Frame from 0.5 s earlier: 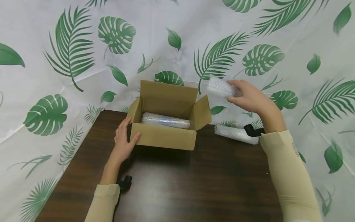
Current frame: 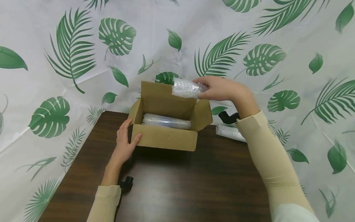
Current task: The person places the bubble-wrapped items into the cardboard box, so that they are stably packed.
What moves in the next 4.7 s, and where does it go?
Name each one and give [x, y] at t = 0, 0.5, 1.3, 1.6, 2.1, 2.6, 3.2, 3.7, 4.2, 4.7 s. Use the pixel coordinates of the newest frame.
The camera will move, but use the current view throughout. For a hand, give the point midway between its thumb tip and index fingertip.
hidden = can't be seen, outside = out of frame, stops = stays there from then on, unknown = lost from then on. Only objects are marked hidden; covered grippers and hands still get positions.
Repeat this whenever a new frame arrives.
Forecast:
bubble-wrapped cylindrical item: [195, 90] [169, 109] [165, 120] stops
right hand: [197, 89] [167, 107] [158, 123] [157, 124] [164, 114] [209, 90] [234, 124] [235, 133] [242, 133] [244, 136]

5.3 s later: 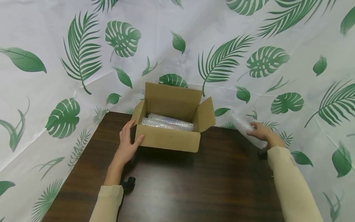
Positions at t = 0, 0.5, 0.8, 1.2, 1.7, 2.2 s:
bubble-wrapped cylindrical item: [249, 132] [245, 103] [234, 94] [214, 81] [175, 87] [163, 113]
right hand: [250, 128] [247, 106] [242, 97] [226, 82] [188, 88] [170, 111]

